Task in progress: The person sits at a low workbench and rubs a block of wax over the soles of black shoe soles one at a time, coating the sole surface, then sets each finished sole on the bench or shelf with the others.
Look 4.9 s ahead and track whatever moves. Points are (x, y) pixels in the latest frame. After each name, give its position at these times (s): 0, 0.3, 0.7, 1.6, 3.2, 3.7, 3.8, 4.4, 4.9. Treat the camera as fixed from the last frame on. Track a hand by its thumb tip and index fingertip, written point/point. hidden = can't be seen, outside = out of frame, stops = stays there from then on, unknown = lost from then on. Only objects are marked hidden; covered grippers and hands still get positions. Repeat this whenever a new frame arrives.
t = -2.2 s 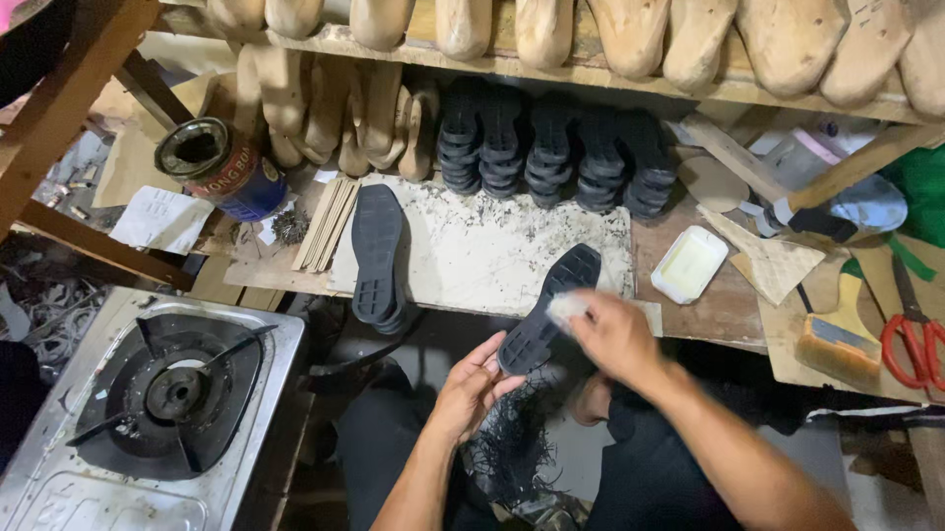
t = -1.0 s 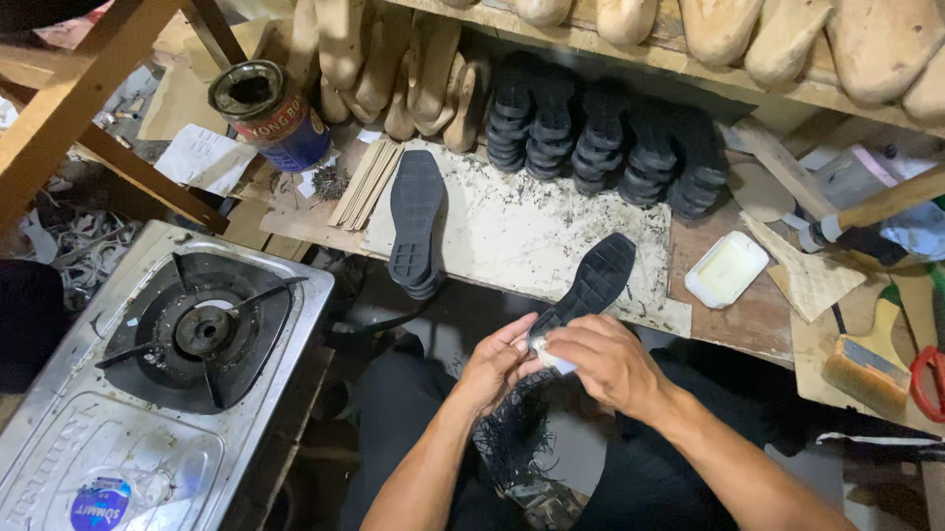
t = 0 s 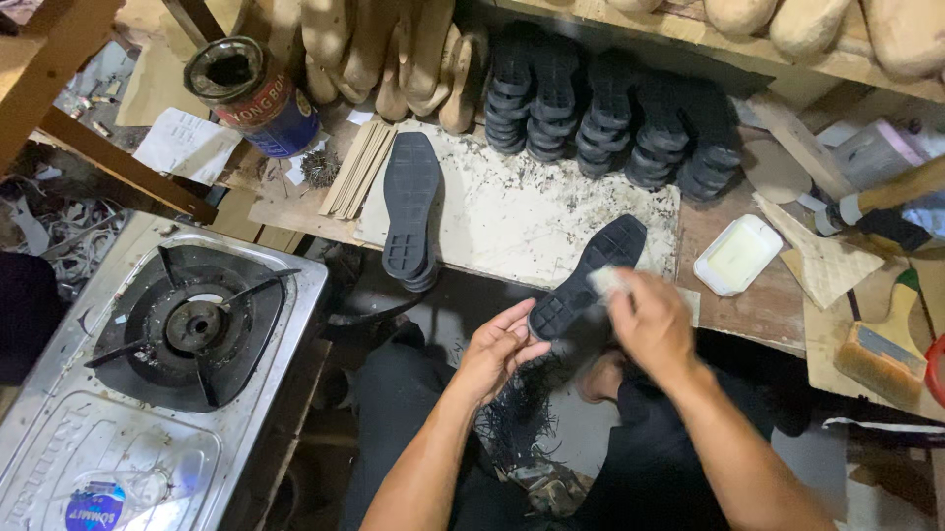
whitish wax block: (607, 282) (570, 291) (649, 197) (663, 374) outside outside outside (877, 459) (801, 375)
black shoe sole: (586, 279) (589, 274) (589, 277) (607, 317) outside hidden hidden hidden hidden
black shoe sole: (409, 205) (409, 205) (409, 205) (409, 205) (409, 205) (409, 205) (409, 205) (449, 224) (665, 292)
left hand: (522, 328)/(533, 301) (525, 326)/(534, 298) (524, 327)/(533, 299) (559, 378)/(560, 344) (581, 464)/(584, 434) (507, 375)/(520, 351) (474, 327)/(465, 294) (461, 276)/(451, 246) (666, 335)/(676, 320)
right hand: (617, 288)/(618, 270) (589, 300)/(584, 281) (656, 208)/(652, 193) (678, 392)/(687, 360) outside unknown

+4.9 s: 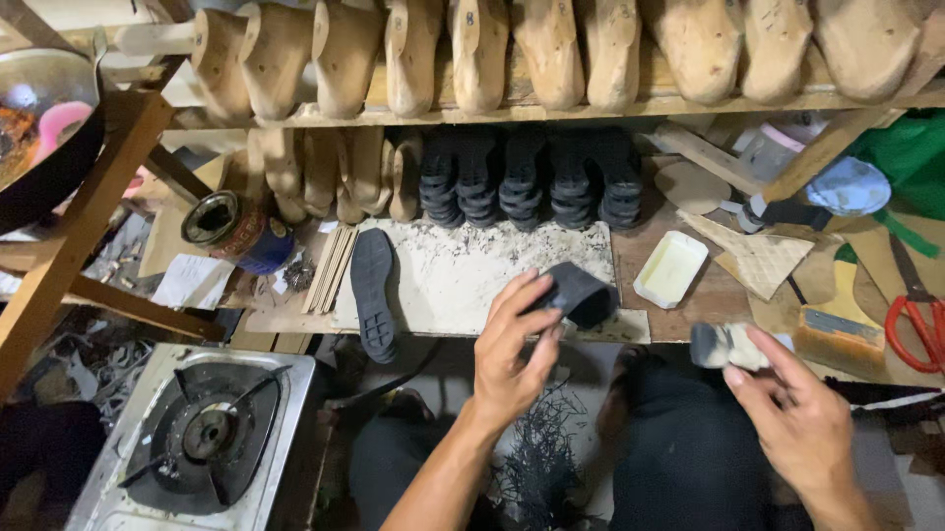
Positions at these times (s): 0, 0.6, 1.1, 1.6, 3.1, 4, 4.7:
whitish wax block: (728, 347) (602, 295) (555, 241) (568, 248) (533, 379) (522, 360) (562, 264)
black shoe sole: (565, 295) (534, 316) (543, 312) (546, 313) stops
left hand: (556, 329)/(552, 313) (487, 381)/(480, 357) (492, 373)/(496, 349) (499, 374)/(503, 348) (503, 374)/(492, 343) stops
right hand: (732, 379)/(754, 334) (595, 310)/(612, 269) (559, 249)/(549, 235) (577, 253)/(566, 235) (564, 379)/(531, 372) (534, 378)/(523, 358) (570, 279)/(561, 264)

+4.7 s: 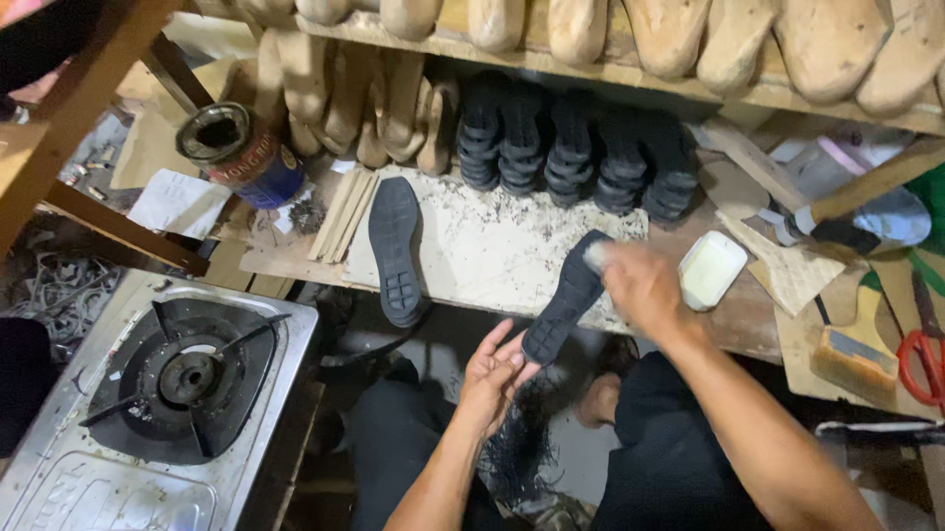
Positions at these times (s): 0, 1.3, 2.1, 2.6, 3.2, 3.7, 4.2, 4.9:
whitish wax block: (598, 257) (664, 391) outside outside outside hidden hidden (700, 438)
black shoe sole: (569, 299) (600, 399) outside outside outside hidden hidden hidden
black shoe sole: (396, 248) (396, 248) (396, 248) (396, 248) (396, 248) (396, 248) (396, 248) (551, 270)
left hand: (517, 355)/(510, 321) (549, 461)/(543, 414) (546, 482)/(547, 451) (548, 492)/(555, 465) (539, 502)/(551, 479) (565, 506)/(572, 480) (413, 309)/(374, 280) (528, 318)/(524, 286)
right hand: (604, 273)/(597, 256) (632, 443)/(686, 405) outside outside outside unknown

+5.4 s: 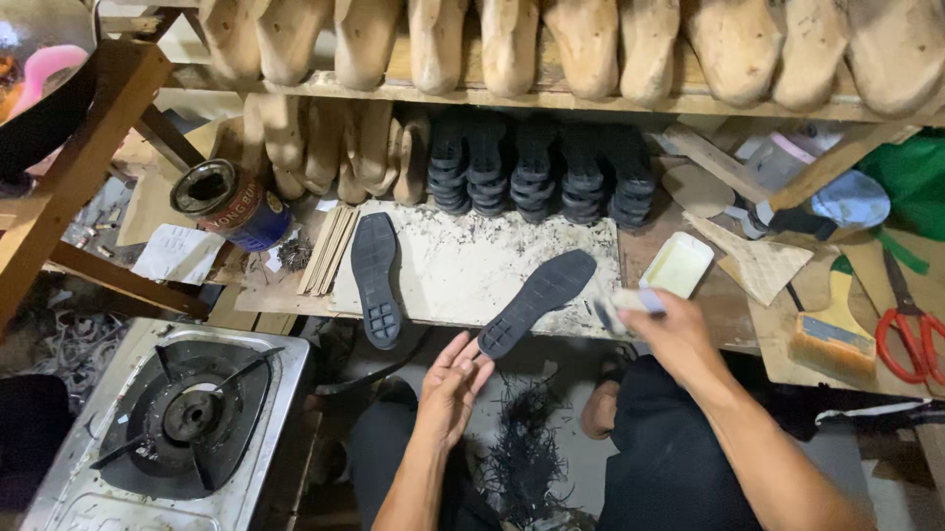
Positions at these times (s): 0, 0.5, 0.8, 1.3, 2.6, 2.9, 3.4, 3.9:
whitish wax block: (628, 305) (529, 269) (574, 237) (580, 247) (488, 338) (512, 364) (521, 324) (523, 318)
left hand: (469, 357)/(470, 330) (481, 352)/(489, 328) (489, 355)/(498, 332) (491, 361)/(498, 334) (491, 349)/(496, 322) stops
right hand: (622, 313)/(626, 296) (530, 276)/(527, 262) (574, 246)/(569, 232) (584, 253)/(581, 241) (505, 342)/(489, 327) (541, 362)/(510, 352) (525, 337)/(524, 320) (536, 324)/(532, 305)

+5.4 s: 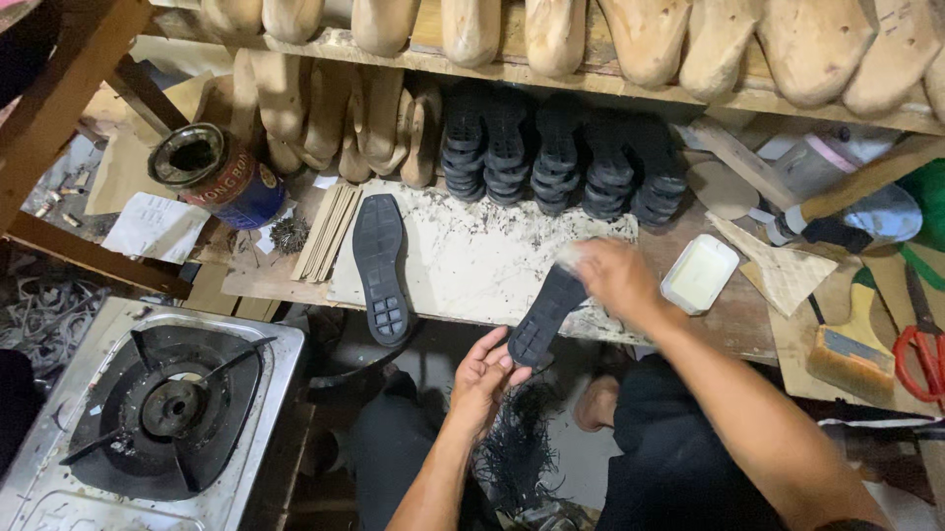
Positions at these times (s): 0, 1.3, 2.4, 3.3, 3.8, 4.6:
whitish wax block: (571, 258) (730, 466) outside (730, 302) (684, 276) (633, 270)
black shoe sole: (551, 307) (640, 482) outside hidden hidden hidden
black shoe sole: (380, 267) (380, 267) (380, 267) (381, 261) (399, 263) (536, 312)
left hand: (507, 358)/(506, 329) (561, 525)/(563, 486) (568, 513)/(575, 482) (400, 319)/(364, 288) (412, 301)/(381, 261) (478, 373)/(479, 340)
right hand: (581, 265)/(577, 248) outside/(759, 492) outside (729, 316)/(750, 277) (689, 278)/(691, 260) (630, 279)/(634, 258)

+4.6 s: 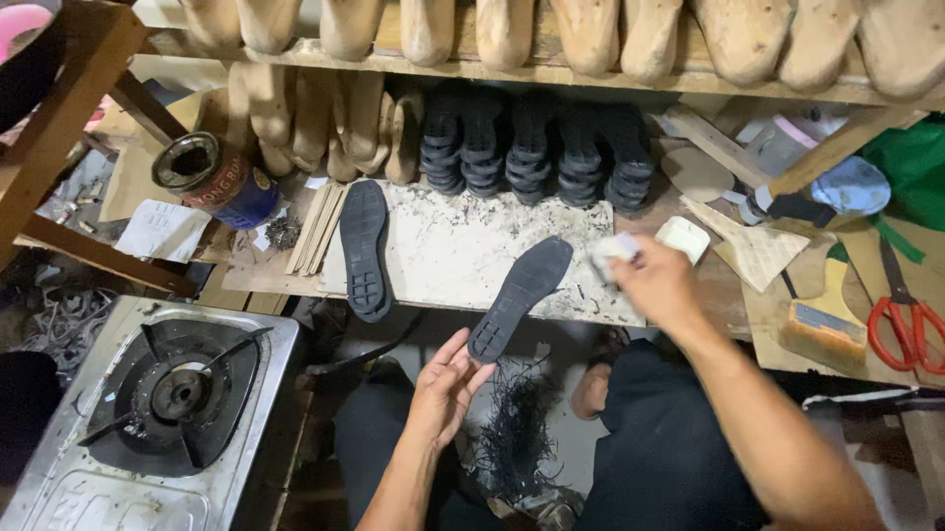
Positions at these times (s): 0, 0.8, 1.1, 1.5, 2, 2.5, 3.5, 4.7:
whitish wax block: (613, 254) (513, 264) (558, 225) (540, 302) (508, 304) (498, 309) (516, 328) (554, 285)
left hand: (465, 359)/(468, 329) (471, 352)/(472, 323) (474, 354)/(474, 325) (477, 357)/(479, 330) (478, 353)/(481, 327) (481, 350)/(482, 324) (479, 345)/(480, 319) (472, 351)/(479, 326)
right hand: (609, 262)/(614, 242) (519, 265)/(514, 250) (559, 228)/(558, 209) (551, 296)/(543, 279) (524, 294)/(517, 280) (512, 312)/(501, 298) (535, 340)/(523, 318) (564, 288)/(560, 269)

